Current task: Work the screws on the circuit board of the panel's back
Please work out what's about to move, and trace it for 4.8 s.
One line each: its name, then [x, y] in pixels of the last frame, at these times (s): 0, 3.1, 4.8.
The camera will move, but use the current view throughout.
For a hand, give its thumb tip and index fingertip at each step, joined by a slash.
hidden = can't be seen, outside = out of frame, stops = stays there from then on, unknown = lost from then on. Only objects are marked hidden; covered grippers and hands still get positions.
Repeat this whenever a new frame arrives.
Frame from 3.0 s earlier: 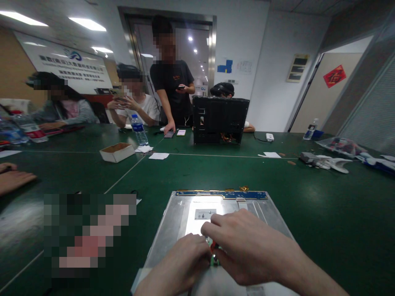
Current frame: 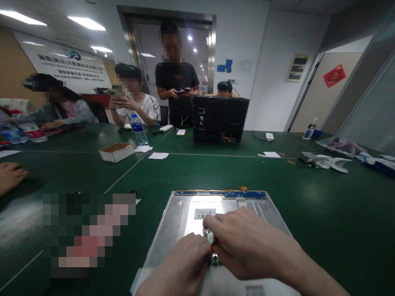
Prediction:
right hand: [218, 248]/[212, 238] [211, 250]/[211, 241] [214, 260]/[211, 247]

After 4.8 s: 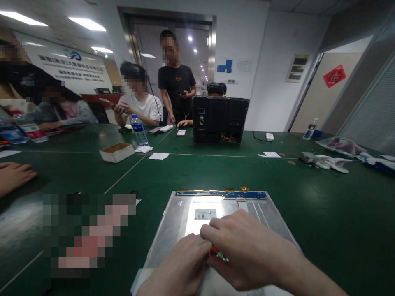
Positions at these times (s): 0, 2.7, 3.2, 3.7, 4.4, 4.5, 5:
left hand: [205, 265]/[221, 255] [203, 266]/[213, 263] [203, 266]/[213, 263] [203, 266]/[212, 263] [205, 267]/[218, 260] stops
right hand: [214, 262]/[210, 249] [214, 251]/[211, 244] [210, 252]/[208, 241] [209, 252]/[209, 240] [213, 261]/[209, 247] [214, 256]/[210, 248] [208, 255]/[209, 243]

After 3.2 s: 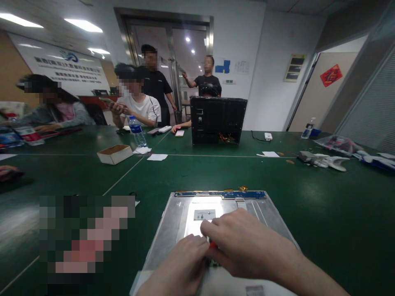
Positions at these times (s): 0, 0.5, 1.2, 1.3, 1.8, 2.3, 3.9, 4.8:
right hand: [210, 252]/[208, 241] [209, 252]/[209, 240] [213, 261]/[209, 247] [214, 256]/[209, 248] [207, 255]/[209, 243] [205, 248]/[209, 243] [209, 258]/[207, 247] [211, 253]/[207, 245]

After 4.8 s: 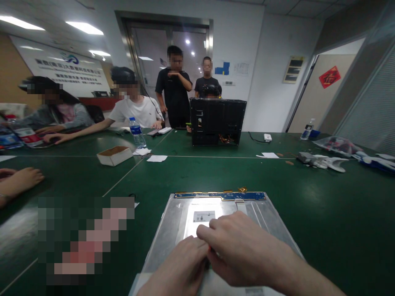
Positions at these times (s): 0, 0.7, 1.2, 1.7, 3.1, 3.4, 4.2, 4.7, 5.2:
right hand: [211, 255]/[206, 248] [209, 255]/[204, 250] [202, 255]/[207, 243] [209, 255]/[204, 246] [205, 262]/[205, 250] [206, 253]/[207, 250] [204, 259]/[207, 248] [209, 257]/[203, 249] [203, 254]/[208, 247]

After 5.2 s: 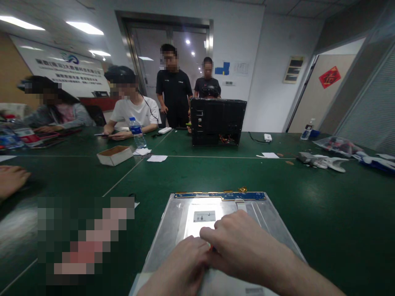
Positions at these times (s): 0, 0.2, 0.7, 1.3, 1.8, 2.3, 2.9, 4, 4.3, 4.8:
small red-handled screwdriver: [212, 248] [211, 249] [211, 251] hidden hidden hidden hidden hidden [212, 249] [209, 256]
right hand: [204, 253]/[209, 247] [206, 250]/[207, 246] [207, 261]/[206, 250] [210, 258]/[204, 250] [203, 253]/[210, 249] [211, 255]/[206, 248] [209, 251]/[206, 245] [210, 253]/[206, 247] [208, 253]/[206, 245] [210, 258]/[203, 250]

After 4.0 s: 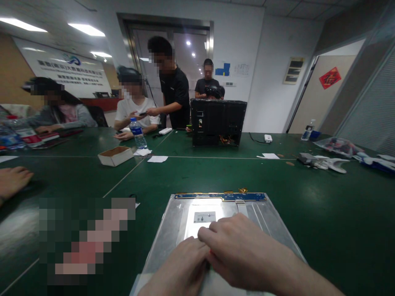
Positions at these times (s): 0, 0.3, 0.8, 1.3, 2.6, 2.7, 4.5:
small red-handled screwdriver: hidden [212, 250] [209, 258] hidden hidden hidden [213, 252]
right hand: [210, 255]/[207, 249] [208, 255]/[207, 246] [211, 260]/[204, 252] [202, 253]/[210, 248] [210, 261]/[205, 248] [208, 262]/[205, 247] [205, 262]/[206, 246]

